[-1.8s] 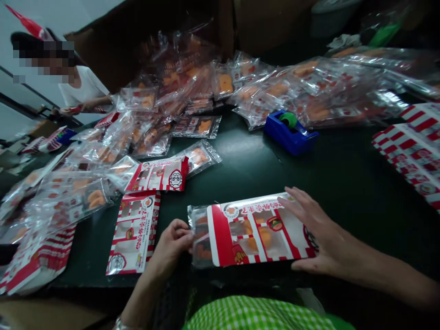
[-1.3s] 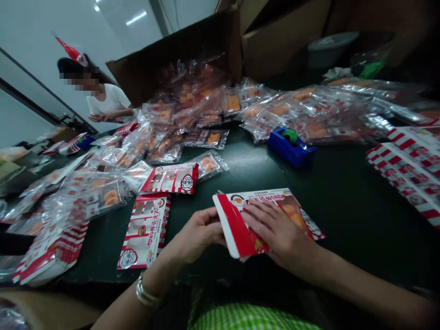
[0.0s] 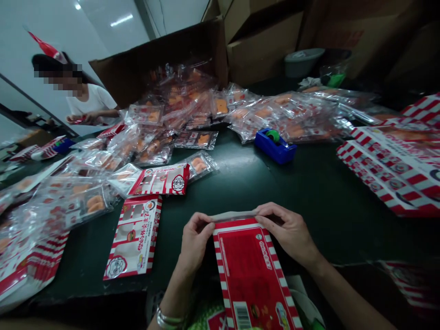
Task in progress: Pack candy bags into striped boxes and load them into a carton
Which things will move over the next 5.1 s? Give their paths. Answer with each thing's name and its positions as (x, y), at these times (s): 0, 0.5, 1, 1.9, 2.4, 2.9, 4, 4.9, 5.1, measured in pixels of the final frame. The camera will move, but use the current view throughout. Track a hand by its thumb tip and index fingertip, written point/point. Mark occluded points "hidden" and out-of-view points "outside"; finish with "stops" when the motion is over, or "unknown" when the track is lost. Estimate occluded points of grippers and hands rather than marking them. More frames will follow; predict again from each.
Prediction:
red and white striped box: (253, 275) (256, 283) (253, 276) (260, 281) (255, 238) (255, 239) (223, 195) (223, 209) (238, 210)
left hand: (215, 222)/(213, 222) (235, 231)/(234, 228) (232, 221)/(237, 227) (231, 236)/(229, 233) (230, 212)/(233, 217) (226, 209)/(230, 214) (237, 217)/(251, 215) (256, 243)/(269, 248) (248, 243)/(258, 240)
right hand: (259, 216)/(259, 218) (258, 228)/(264, 229) (262, 218)/(253, 221) (270, 230)/(260, 227) (297, 158)/(288, 162) (291, 129)/(289, 132) (290, 197)/(296, 207) (267, 219)/(247, 229) (252, 215)/(250, 217)

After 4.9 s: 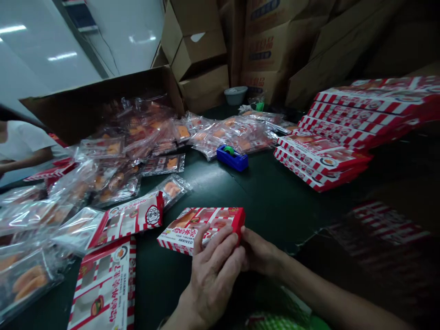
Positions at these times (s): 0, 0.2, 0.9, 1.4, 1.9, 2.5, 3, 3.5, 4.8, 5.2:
red and white striped box: (201, 229) (214, 225) (261, 223) (300, 156) hidden hidden hidden (311, 147) stops
red and white striped box: (127, 221) (127, 221) (127, 221) (127, 221) (127, 221) (129, 226) (211, 223) (235, 217) (233, 238) (233, 230)
red and white striped box: (104, 286) (104, 286) (104, 286) (104, 286) (104, 286) (85, 305) (89, 300) stops
clear candy bag: (168, 192) (168, 192) (168, 192) (168, 192) (168, 192) (168, 192) (168, 192) (162, 217) (189, 299) (179, 277)
left hand: (234, 252)/(245, 251) (227, 254)/(233, 247) (208, 229)/(199, 218) (282, 173)/(268, 164) (113, 237)/(107, 218) (105, 305)/(100, 288) (132, 217)/(136, 211) (160, 204)/(159, 204) (202, 250)/(211, 236) (158, 255)/(148, 245)
right hand: (239, 225)/(227, 241) (227, 227)/(227, 229) (300, 238)/(282, 226) (324, 176)/(311, 166) (230, 213)/(217, 194) (141, 239)/(124, 212) (235, 236)/(204, 213) (259, 240)/(232, 202) (259, 248)/(239, 209) (267, 248)/(246, 200)

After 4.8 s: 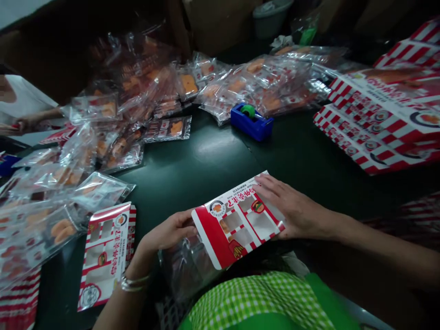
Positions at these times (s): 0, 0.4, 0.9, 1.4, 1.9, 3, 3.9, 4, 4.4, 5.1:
red and white striped box: (239, 218) (241, 211) (214, 229) (253, 221) (243, 274) (235, 291) (238, 290) (234, 286) (228, 280) (227, 274)
clear candy bag: (189, 264) (183, 240) (218, 223) (236, 164) hidden hidden hidden hidden hidden hidden
left hand: (204, 228)/(215, 213) (160, 225)/(151, 213) (193, 236)/(187, 220) (150, 234)/(133, 194) (206, 224)/(207, 212) (195, 233)/(198, 233) (218, 229)/(221, 223) (215, 221)/(219, 224) (208, 218)/(215, 222) (202, 223)/(211, 218)
right hand: (267, 229)/(251, 188) (277, 232)/(262, 178) (254, 241)/(242, 192) (266, 226)/(247, 200) (254, 224)/(245, 196) (241, 231)/(235, 221) (236, 224)/(237, 222) (232, 217)/(239, 220) (236, 216)/(230, 215) (243, 212)/(235, 213)

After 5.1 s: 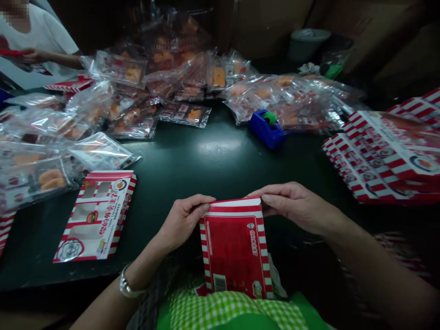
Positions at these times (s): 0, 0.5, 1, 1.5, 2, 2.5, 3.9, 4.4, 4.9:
red and white striped box: (235, 249) (233, 255) (237, 242) (233, 222) (233, 221) (233, 220) (246, 204) outside hidden
red and white striped box: (96, 215) (96, 215) (96, 215) (96, 215) (96, 215) (96, 215) (96, 215) (96, 215) (110, 211)
right hand: (259, 200)/(246, 201) (254, 208)/(248, 211) (252, 207)/(248, 211) (280, 123)/(282, 121) (289, 121)/(285, 122) unknown

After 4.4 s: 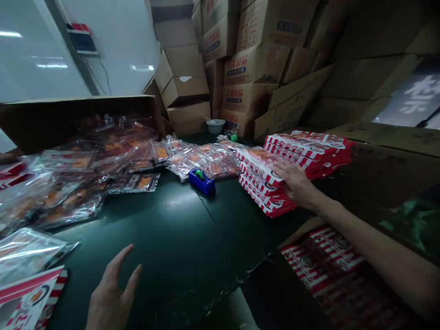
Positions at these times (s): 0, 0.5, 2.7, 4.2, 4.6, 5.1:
red and white striped box: (265, 165) hidden (238, 169) stops
red and white striped box: (29, 301) outside (202, 233) (213, 235) (222, 230) (218, 251)
clear candy bag: (133, 184) (133, 184) (128, 195) (144, 299) (120, 281) (122, 316)
left hand: (134, 269)/(127, 249) outside (117, 198)/(120, 190) (131, 271)/(128, 274) (128, 293)/(133, 293) (135, 271)/(134, 254)
right hand: (282, 184)/(266, 173) (185, 262)/(177, 246) (212, 236)/(197, 223) (226, 245)/(215, 215) (233, 242)/(226, 211) (235, 266)/(218, 232)

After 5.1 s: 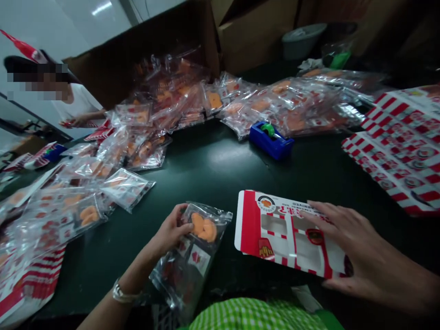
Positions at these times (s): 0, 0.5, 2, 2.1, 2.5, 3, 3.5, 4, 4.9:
red and white striped box: (292, 235) (268, 234) (237, 231) (234, 230) (225, 249) (239, 226) (246, 270) (252, 289) (254, 292)
clear candy bag: (191, 257) (191, 263) (232, 233) (236, 230) (229, 248) hidden hidden hidden hidden
left hand: (197, 226)/(194, 208) (190, 237)/(200, 219) (187, 230)/(188, 225) unknown
right hand: (318, 259)/(300, 217) (297, 252)/(267, 220) (283, 225)/(277, 216) (268, 228)/(266, 221) (272, 254)/(267, 234) (258, 255)/(239, 235) (252, 231)/(254, 200) (255, 227)/(252, 215) (253, 229)/(250, 233)

